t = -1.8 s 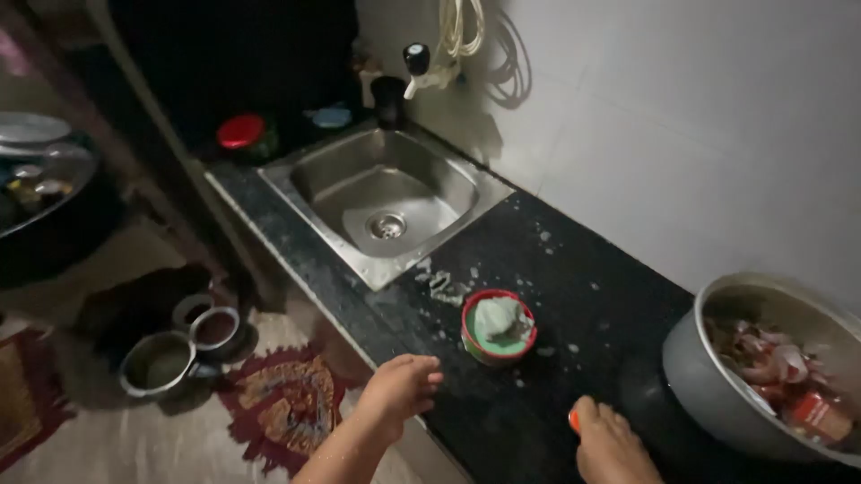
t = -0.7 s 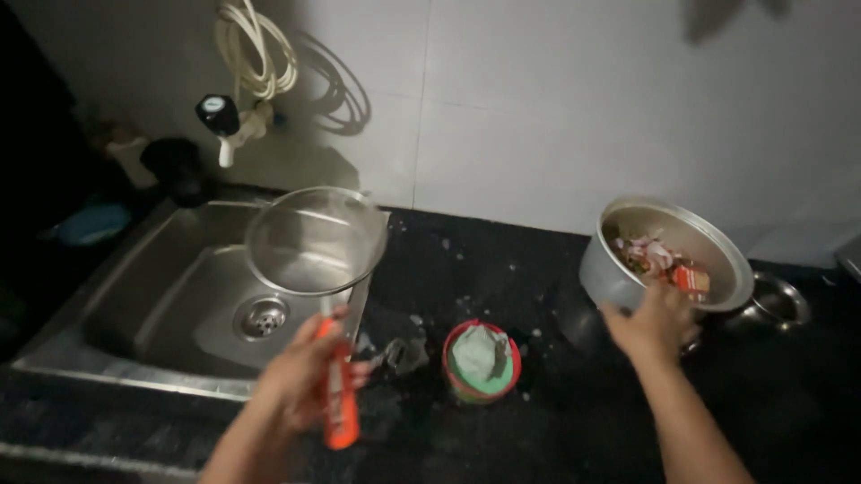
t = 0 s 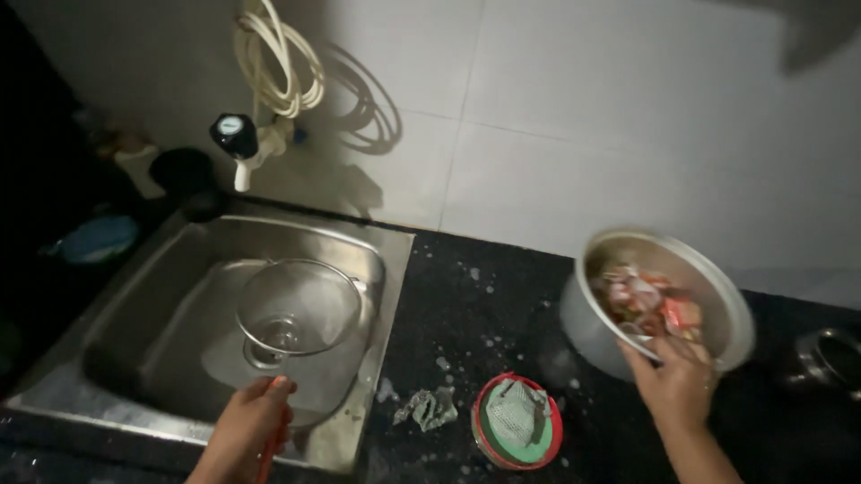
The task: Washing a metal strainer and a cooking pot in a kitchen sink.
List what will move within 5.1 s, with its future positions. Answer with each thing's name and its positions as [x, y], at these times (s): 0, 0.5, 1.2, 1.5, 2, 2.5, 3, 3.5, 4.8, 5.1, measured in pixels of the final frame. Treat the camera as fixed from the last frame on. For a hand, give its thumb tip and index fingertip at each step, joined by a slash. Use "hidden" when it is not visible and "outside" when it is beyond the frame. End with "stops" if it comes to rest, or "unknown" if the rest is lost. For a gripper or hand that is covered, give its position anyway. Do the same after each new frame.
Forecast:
metal mesh strainer with orange handle: [299, 308] [321, 293] [285, 289] [274, 300] [277, 303] [280, 306] [284, 307] [281, 310] [287, 315] [289, 313]
large aluminium pot of food scraps: [657, 307] [535, 272] [373, 273] [348, 277] [338, 279] [328, 278] [310, 277] [309, 275] [303, 282] [305, 281]
red plastic wrapper: [681, 316] [569, 261] [409, 237] [371, 243] [322, 243] [296, 246] [276, 243] [264, 242] hidden hidden
left hand: [282, 378]/[296, 388] [294, 359]/[301, 370] [250, 361]/[251, 361] [250, 373]/[249, 374] [252, 372]/[251, 375] [254, 375]/[255, 377] [260, 378]/[260, 378] [263, 380]/[262, 382] stops
right hand: [628, 344]/[653, 349] [531, 320]/[547, 301] [380, 328]/[388, 292] [349, 334]/[354, 298] [328, 339]/[338, 305] [316, 342]/[324, 305] [291, 340]/[297, 301] [294, 336]/[297, 299] [287, 345]/[281, 314] [291, 343]/[288, 309]

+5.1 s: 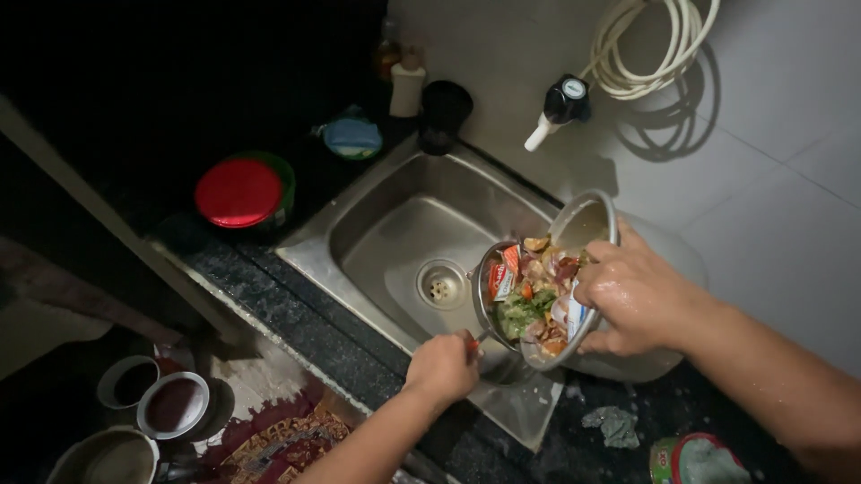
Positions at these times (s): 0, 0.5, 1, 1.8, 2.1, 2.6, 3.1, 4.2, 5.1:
metal mesh strainer with orange handle: [518, 293] [522, 294] [510, 291] [507, 290] [510, 291] [510, 292] [509, 293] [541, 273] [686, 239]
large aluminium pot of food scraps: [592, 285] [597, 289] [587, 278] [578, 274] [582, 275] [584, 276] [584, 275] [638, 281] [776, 353]
left hand: [478, 353]/[466, 349] [481, 352]/[469, 349] [476, 350]/[464, 347] [474, 348]/[463, 343] [475, 348]/[464, 345] [476, 348]/[464, 345] [477, 348]/[465, 344] [494, 334]/[482, 328] [627, 285]/[607, 297]
right hand: [586, 349]/[584, 312] [589, 354]/[599, 302] [568, 328]/[588, 287] [550, 322]/[568, 284] [545, 323]/[566, 285] [543, 323]/[564, 284] [540, 321]/[559, 282] [657, 354]/[670, 311] [777, 434]/[813, 432]

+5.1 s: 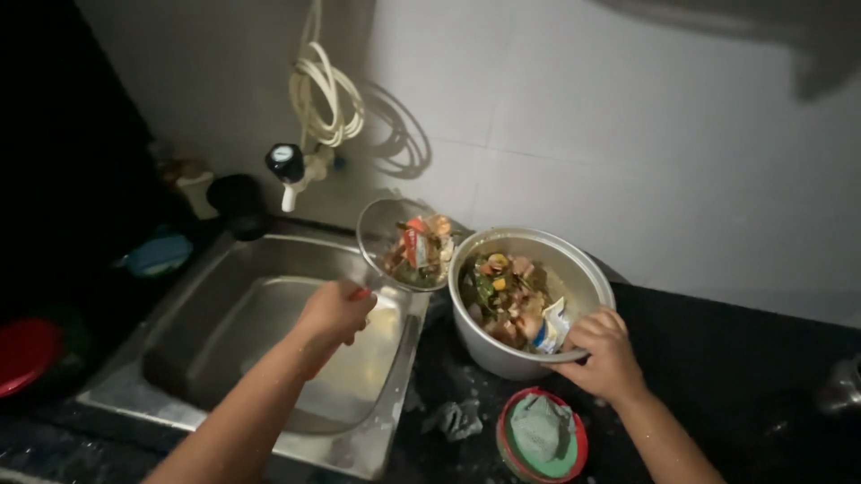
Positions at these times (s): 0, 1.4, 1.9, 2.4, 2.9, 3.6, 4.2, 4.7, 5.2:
metal mesh strainer with orange handle: [406, 245] [359, 277] [451, 218] [547, 273] [568, 248] [453, 204] [304, 278] [244, 318] [244, 316]
large aluminium pot of food scraps: [529, 301] [565, 298] [562, 307] [549, 317] [553, 317] [559, 294] [574, 306] stops
red plastic wrapper: hidden hidden hidden [353, 316] [353, 316] [353, 316] [353, 316] [353, 316] [355, 355]
left hand: [373, 299]/[369, 314] [346, 344]/[348, 346] [417, 306]/[413, 304] [461, 321]/[460, 314] [485, 290]/[479, 283] [432, 303]/[432, 300] [294, 376]/[299, 374] [242, 394]/[247, 385] [246, 379]/[247, 379]
right hand: [552, 366]/[572, 352] [563, 360]/[591, 359] [561, 367]/[587, 362] [566, 379]/[580, 360] [566, 375]/[579, 360] [586, 359]/[600, 342] [502, 238]/[529, 233] [352, 317]/[338, 302] [358, 354]/[364, 348]

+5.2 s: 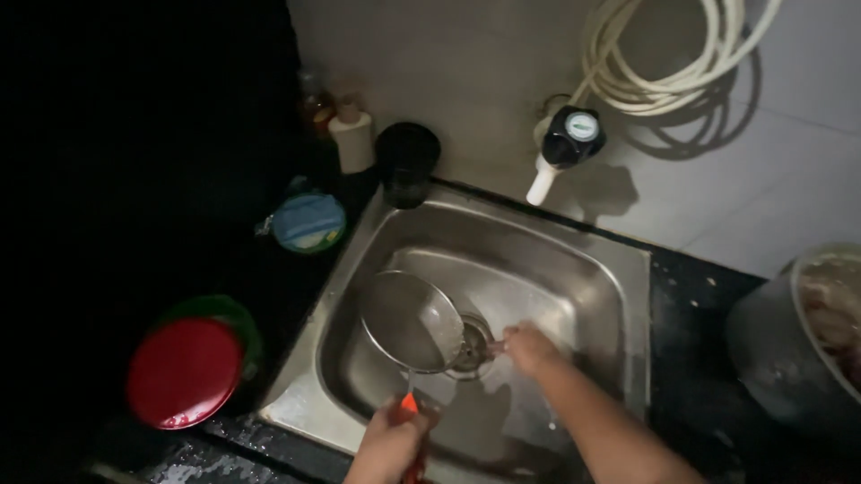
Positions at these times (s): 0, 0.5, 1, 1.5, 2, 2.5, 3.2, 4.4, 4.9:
metal mesh strainer with orange handle: [412, 321] [424, 319] [416, 308] [402, 312] [404, 313] [399, 307] [485, 280] [478, 239] [505, 256]
red plastic wrapper: [498, 347] outside hidden hidden hidden hidden hidden hidden hidden
left hand: [433, 411]/[423, 402] [434, 397]/[427, 394] [414, 388]/[413, 384] [391, 401]/[392, 396] [390, 395]/[392, 393] [378, 382]/[382, 386] [446, 362]/[448, 350] [426, 336]/[431, 319] [464, 267]/[455, 248]
right hand: [504, 348]/[507, 339] outside [731, 281]/[726, 284] [471, 363]/[455, 345] [466, 344]/[470, 337] [801, 270]/[825, 271] [551, 166]/[600, 97] [507, 194]/[497, 199] [548, 227]/[535, 224]

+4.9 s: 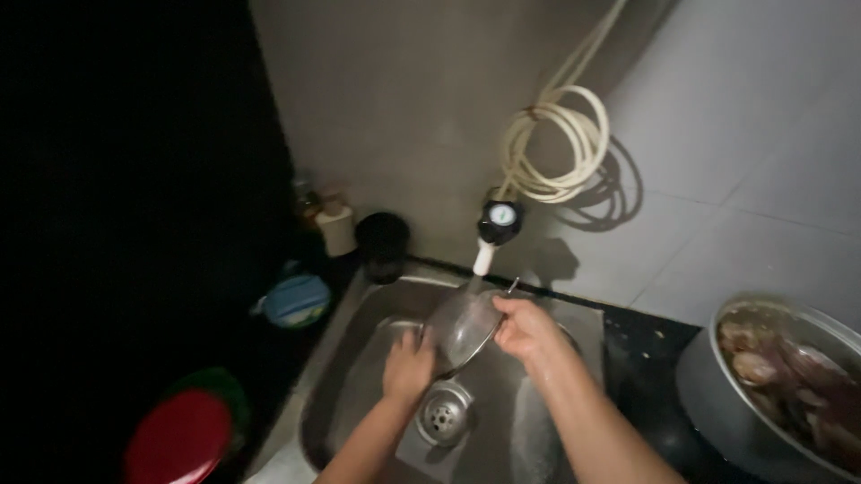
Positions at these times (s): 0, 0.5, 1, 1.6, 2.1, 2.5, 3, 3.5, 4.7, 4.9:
metal mesh strainer with orange handle: [465, 327] [469, 347] [471, 324] [466, 338] [448, 361] [441, 361] [448, 358] [517, 391] [680, 443] [681, 444]
black tap knob: [500, 221] [500, 221] [500, 221] [500, 221] [500, 221] [500, 221] [505, 242] [527, 236] stops
left hand: [430, 340]/[423, 325] [481, 283]/[482, 290] [467, 346]/[441, 307] [426, 418]/[404, 415] [387, 431]/[376, 428] [407, 442]/[384, 437] [404, 439]/[379, 443] outside outside outside
right hand: [496, 297]/[486, 297] [485, 327]/[477, 318] [486, 312]/[481, 301] [510, 309]/[508, 314] [456, 309]/[468, 315] [433, 387]/[437, 341] [512, 249]/[498, 218] [673, 367]/[666, 307] outside outside

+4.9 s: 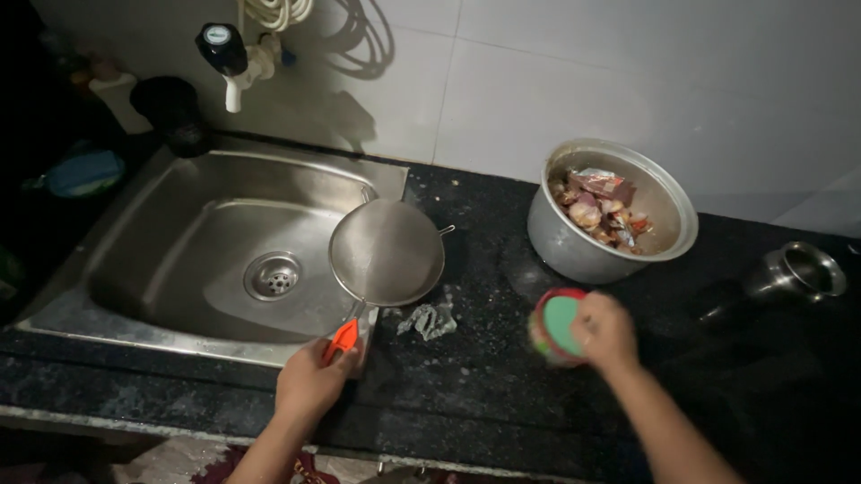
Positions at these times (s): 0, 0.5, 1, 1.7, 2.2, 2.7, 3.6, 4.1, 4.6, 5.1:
metal mesh strainer with orange handle: [387, 253] [394, 252] [437, 286] [420, 283] [428, 287] [419, 286] [413, 271] [417, 271] [427, 270] [400, 258]
pale green scrubbing pad: [587, 327] [466, 285] [563, 306] [465, 271] [396, 246] [398, 246] [402, 246] [469, 273] [442, 202] [420, 187]
left hand: [355, 350]/[336, 351] [350, 343]/[333, 345] [373, 356]/[352, 358] [372, 347]/[348, 358] [380, 342]/[356, 352] [377, 339]/[353, 350] [376, 334]/[353, 350] [376, 333]/[352, 348] [360, 337]/[330, 341] [322, 331]/[314, 333]
right hand: [568, 330]/[574, 327] [462, 288]/[463, 283] [544, 311]/[579, 294] [426, 245]/[433, 236] [382, 255]/[386, 239] [385, 255]/[389, 239] [387, 268]/[395, 231] [449, 276]/[484, 259] [432, 196]/[438, 194] [404, 170]/[404, 178]

